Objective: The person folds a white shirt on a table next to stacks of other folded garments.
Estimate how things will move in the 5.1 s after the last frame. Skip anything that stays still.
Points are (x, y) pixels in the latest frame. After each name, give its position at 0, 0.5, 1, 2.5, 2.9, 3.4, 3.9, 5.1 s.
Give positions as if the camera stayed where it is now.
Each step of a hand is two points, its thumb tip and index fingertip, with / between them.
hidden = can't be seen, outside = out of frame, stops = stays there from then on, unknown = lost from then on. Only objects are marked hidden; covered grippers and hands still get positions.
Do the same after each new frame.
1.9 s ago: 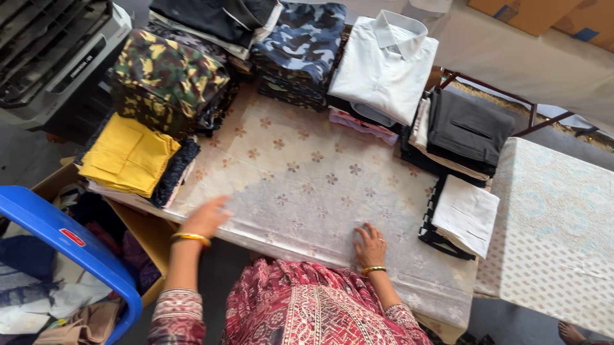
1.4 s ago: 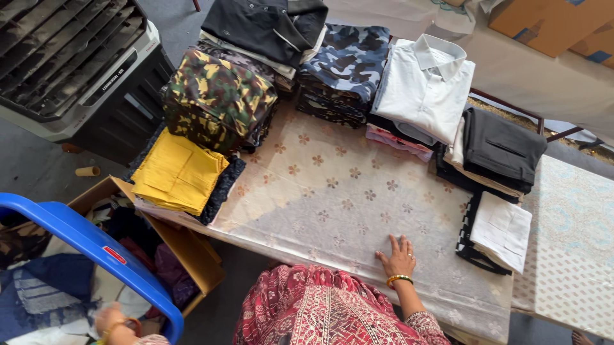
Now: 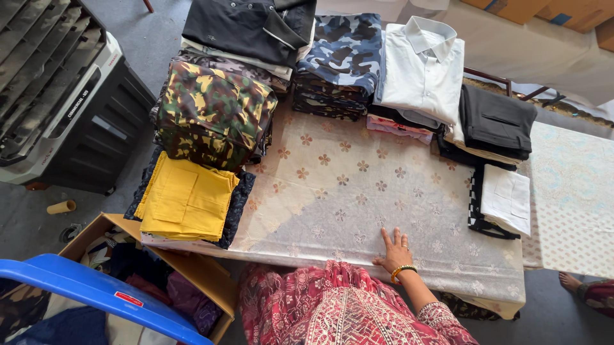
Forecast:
white drawstring trousers: hidden (55, 328) (206, 210) (419, 184) (430, 189) (430, 196) (409, 211) (393, 201)
left hand: (100, 308)/(98, 310) (62, 309)/(56, 308) (234, 195)/(241, 175) (390, 196)/(398, 189) (410, 209)/(418, 189) (412, 244)/(407, 222) (413, 233)/(423, 191) (340, 200)/(338, 189)
right hand: (374, 263)/(383, 227) (374, 268)/(381, 224) (375, 267)/(382, 222) (395, 226)/(411, 205) (413, 202)/(409, 199) (418, 209)/(422, 182) (407, 222)/(425, 192) (415, 235)/(423, 211)

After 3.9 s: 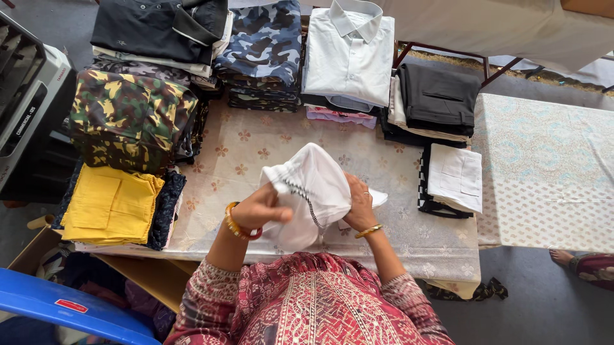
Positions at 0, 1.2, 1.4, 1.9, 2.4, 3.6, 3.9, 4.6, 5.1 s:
white drawstring trousers: (312, 195) (325, 187) (321, 182) (324, 163) (314, 174) (337, 182) (341, 185) (332, 186) (335, 186)
left hand: (287, 216)/(303, 172) (268, 190)/(271, 180) (286, 201)/(284, 184) (275, 174)/(278, 144) (226, 175)/(218, 130) (267, 217)/(278, 196) (265, 206)/(265, 195) (244, 198)/(242, 181) (272, 191)/(272, 191)
right hand: (331, 206)/(345, 174) (352, 218)/(357, 193) (347, 221)/(353, 193) (372, 216)/(385, 191) (462, 167)/(463, 172) (386, 194)/(385, 172) (320, 221)/(317, 202) (286, 217)/(290, 197) (282, 214)/(289, 191)

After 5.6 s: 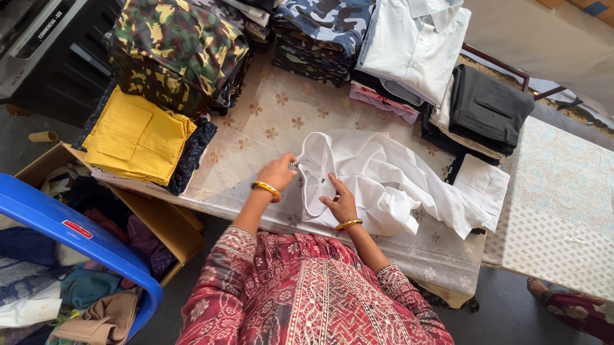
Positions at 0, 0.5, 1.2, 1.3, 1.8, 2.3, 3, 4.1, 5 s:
left hand: (295, 171)/(293, 160) (324, 174)/(327, 173) (290, 163)/(293, 157) (296, 167)/(295, 159) (300, 170)/(297, 158) (306, 175)/(302, 154) (301, 165)/(298, 160) (316, 168)/(318, 162) (327, 166)/(344, 149)
right hand: (321, 199)/(330, 174) (322, 196)/(333, 173) (325, 196)/(333, 173) (323, 196)/(332, 172) (318, 198)/(325, 172) (317, 198)/(322, 173) (317, 198)/(322, 172) (314, 197)/(321, 169) (336, 180)/(340, 157)

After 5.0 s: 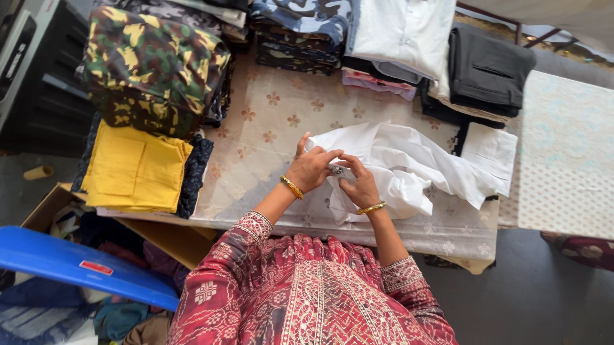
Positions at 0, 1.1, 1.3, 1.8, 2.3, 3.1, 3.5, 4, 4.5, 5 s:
white drawstring trousers: (395, 171) (411, 198) (411, 199) (385, 187) (336, 167) (325, 168) (332, 169) (327, 181) (335, 178) (324, 186)
left hand: (329, 166)/(344, 148) (344, 155)/(353, 132) (337, 148)/(341, 145) (331, 159)/(334, 131) (236, 154)/(234, 128) (223, 168)/(209, 146) (227, 164)/(209, 132) (224, 176)/(208, 150) (215, 171)/(198, 148) (221, 177)/(196, 158)
right hand: (340, 179)/(340, 155) (373, 164)/(377, 152) (351, 175)/(350, 160) (378, 186)/(378, 179) (405, 206)/(425, 192) (425, 192)/(454, 176) (472, 185)/(467, 193) (434, 184)/(440, 179) (479, 162)/(480, 158) (421, 214)/(441, 212)

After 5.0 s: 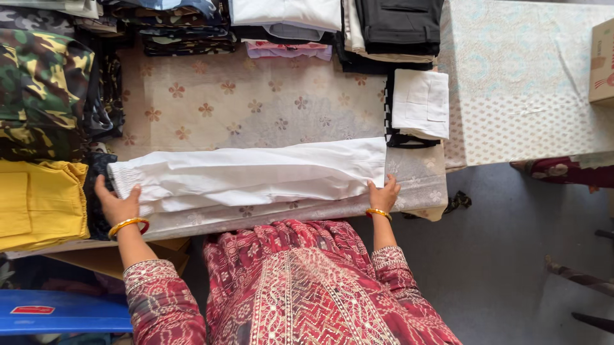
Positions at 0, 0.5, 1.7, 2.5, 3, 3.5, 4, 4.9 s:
white drawstring trousers: (254, 175) (272, 149) (296, 159) (290, 146) (287, 148) (288, 148) (297, 149) (294, 151)
left hand: (137, 192)/(103, 179) (115, 163)/(94, 142) (158, 169)/(141, 154) (167, 175)/(135, 152) (148, 161)/(114, 140) (166, 169)/(137, 137) (170, 164)/(141, 142) (210, 200)/(180, 170)
right hand: (369, 179)/(389, 172) (437, 126)/(443, 133) (398, 147)/(399, 142) (382, 132)/(399, 112) (392, 143)/(400, 130) (405, 110)/(411, 109) (411, 101)/(424, 90) (221, 167)/(205, 156)

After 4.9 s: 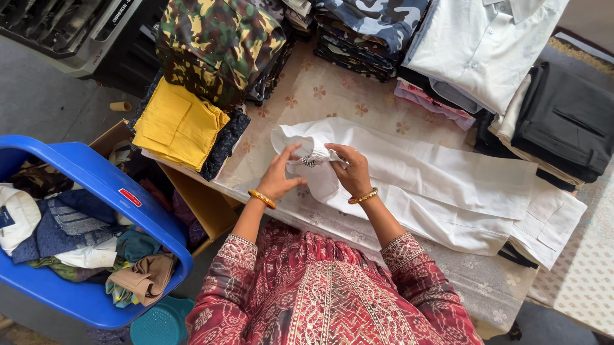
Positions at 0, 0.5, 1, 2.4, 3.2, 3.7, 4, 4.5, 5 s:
white drawstring trousers: (403, 182) (404, 184) (409, 186) (360, 156) (339, 168) (333, 177) (341, 175) (389, 166) (425, 118)
left hand: (306, 182)/(300, 145) (315, 180)/(303, 151) (310, 175)/(299, 172) (229, 147)/(236, 136) (211, 148)/(209, 142) (221, 150)/(219, 146) (243, 131)/(247, 120) (237, 89)/(242, 78) (275, 58)/(278, 42)
right hand: (332, 160)/(328, 145) (325, 167)/(322, 160) (327, 169)/(331, 167) (437, 205)/(439, 195) (479, 221)/(483, 220) (439, 238)/(457, 243) (452, 230)/(460, 230) (569, 253)/(587, 246) (588, 234)/(595, 232)

